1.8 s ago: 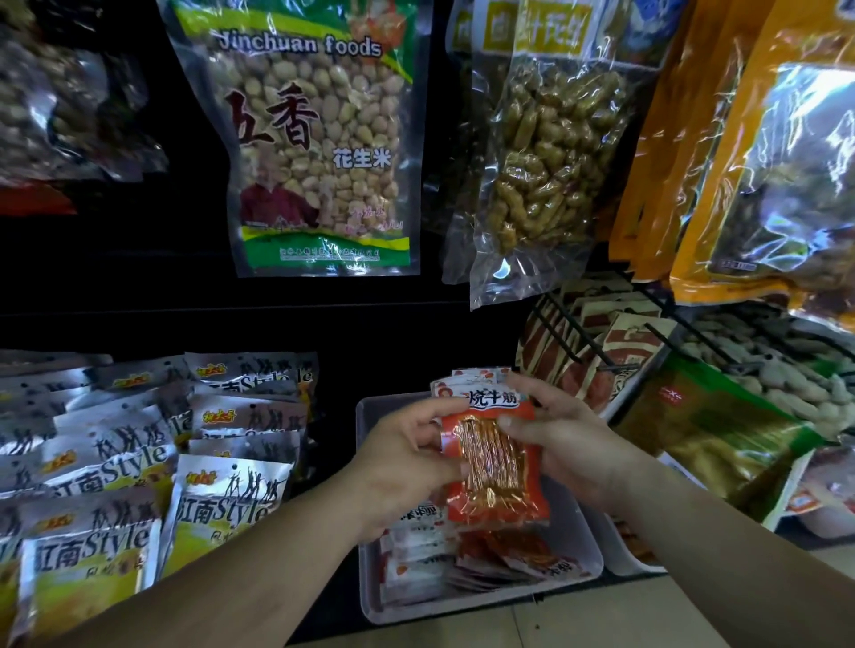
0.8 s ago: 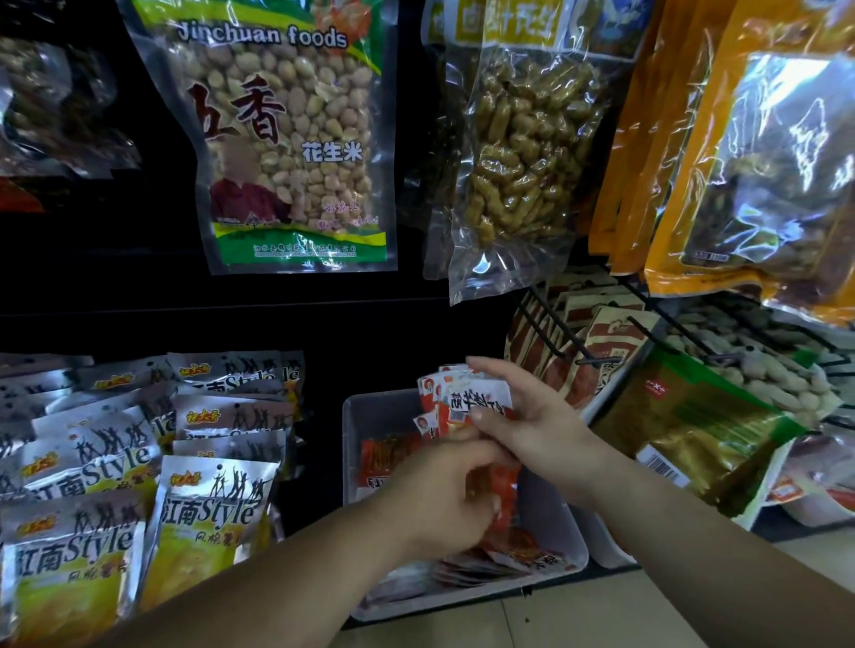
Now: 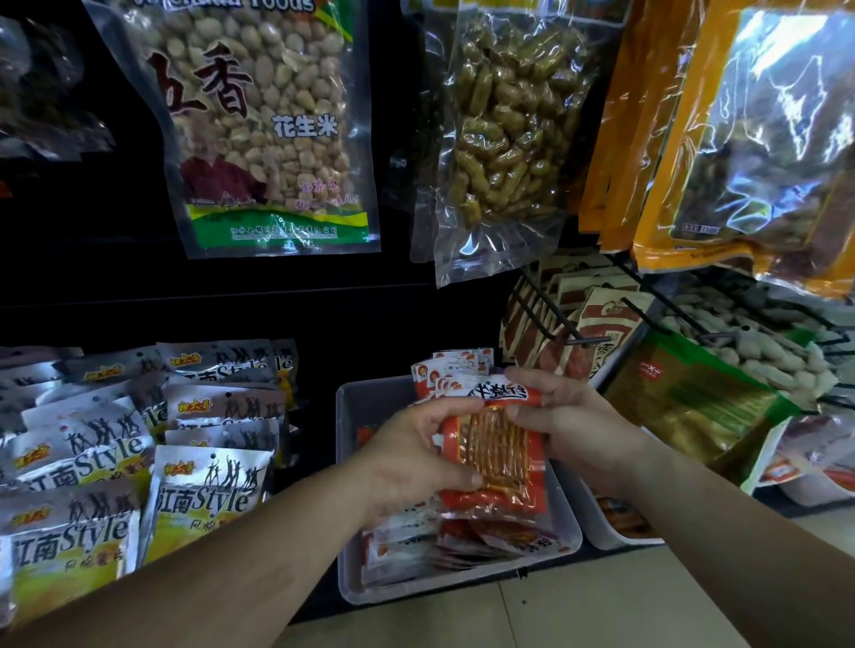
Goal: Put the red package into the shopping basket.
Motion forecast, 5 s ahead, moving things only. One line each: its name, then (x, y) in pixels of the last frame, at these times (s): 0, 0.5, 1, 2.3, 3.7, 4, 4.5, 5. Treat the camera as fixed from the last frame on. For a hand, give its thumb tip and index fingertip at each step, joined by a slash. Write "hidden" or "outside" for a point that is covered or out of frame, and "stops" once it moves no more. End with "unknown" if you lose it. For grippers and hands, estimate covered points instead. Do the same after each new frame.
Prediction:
red snack packet with white top: (492, 450) (471, 432) (482, 477) (457, 461) (442, 420) (420, 411) (470, 430) (461, 425)
left hand: (483, 487)/(488, 405) (449, 427)/(455, 407) (427, 498)/(464, 500) (420, 444)/(422, 428) (439, 440)/(423, 368) (424, 415)/(438, 379) (437, 429)/(434, 410) (433, 419)/(423, 363)
right hand: (505, 419)/(497, 373) (489, 452)/(497, 349) (541, 514)/(536, 515) (455, 411)/(446, 398) (459, 472)/(444, 361) (445, 415)/(449, 339) (475, 386)/(465, 340) (484, 394)/(465, 363)

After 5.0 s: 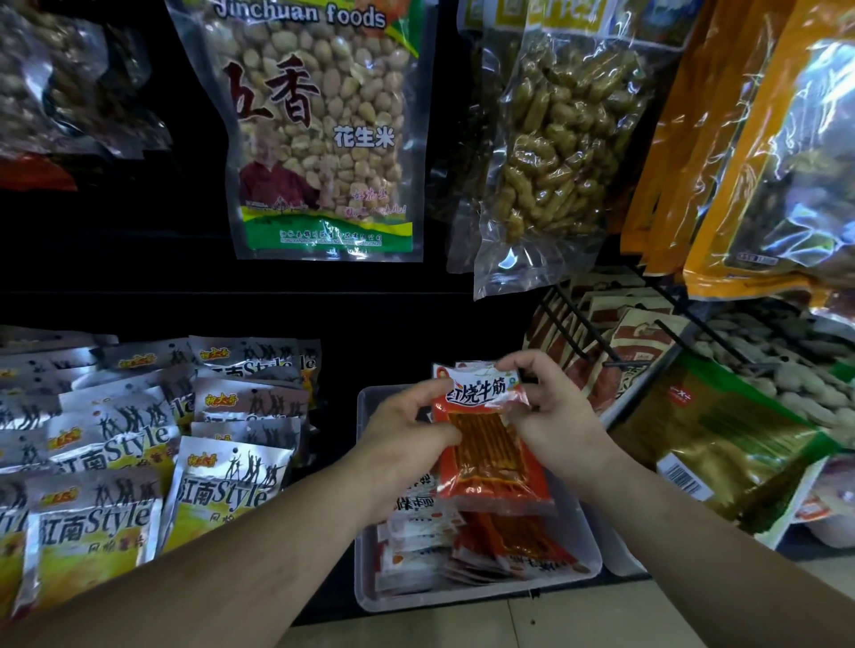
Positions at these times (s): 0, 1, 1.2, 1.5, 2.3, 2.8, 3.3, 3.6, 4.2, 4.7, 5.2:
red snack packet with white top: (488, 438) (474, 438) (493, 456) (496, 493) (481, 486) (470, 453) (499, 464) (494, 431) (470, 415) (495, 453) (495, 429)
left hand: (460, 431)/(452, 373) (447, 431)/(455, 408) (465, 453)/(467, 434) (451, 465)/(463, 451) (432, 467)/(443, 442) (449, 452)/(453, 429) (476, 458)/(482, 404) (486, 450)/(483, 389) (480, 435)/(492, 408) (476, 445)/(475, 412) (498, 469)/(493, 396)
right hand: (511, 408)/(495, 376) (498, 453)/(512, 353) (511, 401)/(503, 371) (530, 459)/(522, 465) (492, 459)/(484, 440) (473, 410)/(479, 400) (514, 406)/(503, 380) (508, 451)/(500, 391) (499, 412)/(498, 369) (513, 405)/(499, 367) (506, 429)/(502, 376)

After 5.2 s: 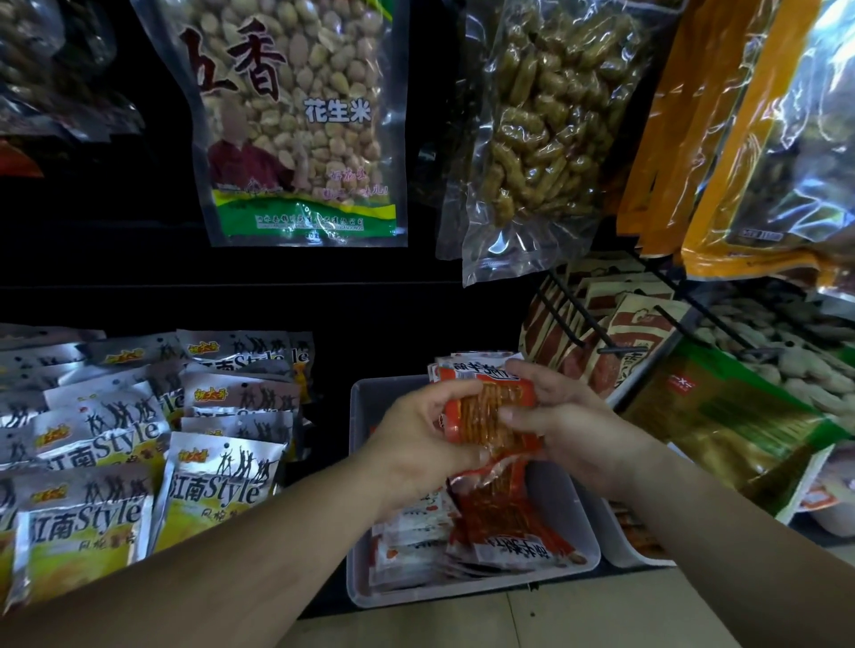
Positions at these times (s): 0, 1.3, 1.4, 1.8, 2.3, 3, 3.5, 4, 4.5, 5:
red snack packet with white top: (488, 421) (489, 480) (490, 478) (490, 474) (483, 468) (476, 446) (457, 460) (477, 449) (497, 451) (465, 408)
left hand: (490, 461)/(485, 386) (434, 478)/(468, 464) (428, 475)/(455, 459) (436, 483)/(460, 465) (435, 460)/(447, 444) (436, 442)/(440, 430) (443, 426)/(445, 376) (457, 481)/(458, 378) (466, 562)/(473, 366) (457, 401)/(463, 317)
right hand: (499, 420)/(495, 366) (526, 473)/(509, 471) (502, 469)/(482, 465) (471, 452)/(475, 523) (473, 449)/(468, 413) (471, 407)/(478, 399) (481, 423)/(465, 394) (486, 388)/(476, 371) (498, 558)/(488, 403) (503, 462)/(520, 354)

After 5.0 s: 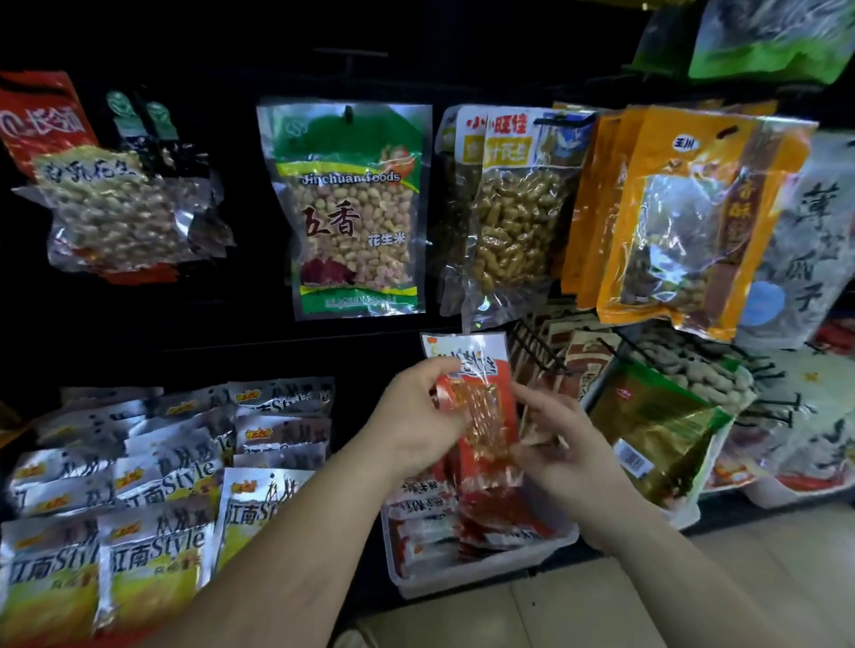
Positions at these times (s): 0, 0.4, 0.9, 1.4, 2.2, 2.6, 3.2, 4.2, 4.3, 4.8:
red snack packet with white top: (477, 414) (519, 479) (531, 464) (531, 444) (489, 476) (492, 473) (492, 474) (481, 472) (479, 467) (477, 458)
left hand: (472, 410)/(470, 357) (494, 417)/(498, 399) (528, 450)/(530, 393) (526, 436)/(524, 394) (452, 470)/(459, 455) (466, 527)/(477, 506) (473, 534)/(491, 508) (441, 467)/(445, 457) (445, 465)/(448, 453) (461, 438)/(461, 418)
right hand: (504, 445)/(508, 377) (541, 422)/(531, 388) (549, 478)/(553, 410) (541, 511)/(552, 405) (506, 463)/(516, 464) (514, 509)/(494, 493) (516, 470)/(497, 510) (487, 454)/(482, 452) (477, 438)/(474, 440) (484, 415)/(508, 402)

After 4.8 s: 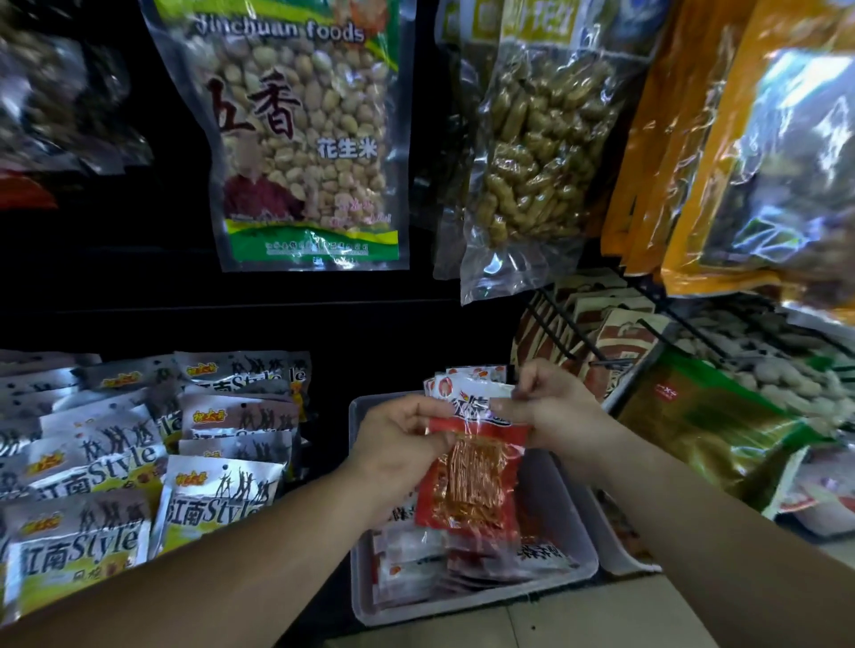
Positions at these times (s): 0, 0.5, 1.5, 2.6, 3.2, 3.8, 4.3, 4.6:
red snack packet with white top: (472, 468) (484, 463) outside hidden hidden hidden hidden hidden
red snack packet with white top: hidden hidden (381, 522) (483, 467) (487, 432) (464, 425) (475, 437) (466, 420)
left hand: (452, 440)/(453, 414) (473, 446)/(470, 408) outside (464, 441)/(456, 426) (459, 410)/(461, 412) (416, 419)/(418, 389) (460, 416)/(429, 347) (446, 449)/(436, 365)
right hand: (483, 412)/(517, 397) (506, 425)/(499, 413) outside/(25, 644) (493, 440)/(491, 446) (498, 425)/(500, 411) (444, 411)/(471, 354) (467, 406)/(452, 350) (465, 394)/(459, 329)

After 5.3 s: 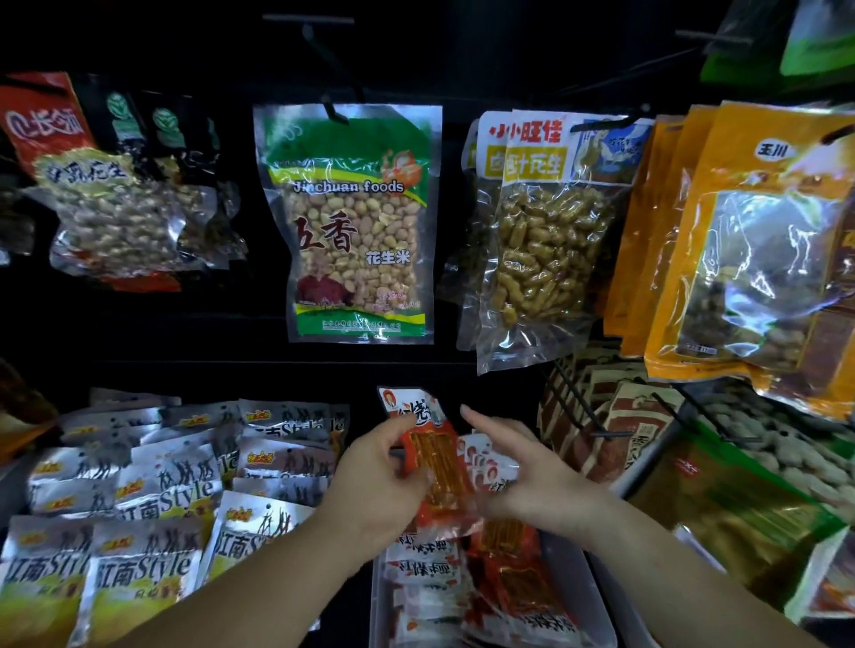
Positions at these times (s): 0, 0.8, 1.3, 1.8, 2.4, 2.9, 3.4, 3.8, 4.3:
red snack packet with white top: (433, 461) (459, 500) (452, 483) (463, 518) (510, 522) (492, 521) (488, 510) (454, 490) (472, 512)
left hand: (431, 468)/(433, 419) (435, 480)/(432, 429) (448, 540)/(445, 452) (457, 501)/(456, 470) (468, 548)/(470, 498) (467, 529)/(466, 489) (453, 531)/(458, 497) (466, 503)/(467, 465) (485, 474)/(468, 433)
right hand: (459, 499)/(455, 403) (472, 459)/(459, 422) (483, 539)/(465, 415) (482, 477)/(482, 415) (531, 565)/(534, 558) (497, 514)/(494, 474) (507, 487)/(502, 483) (469, 494)/(462, 485) (508, 463)/(509, 454)

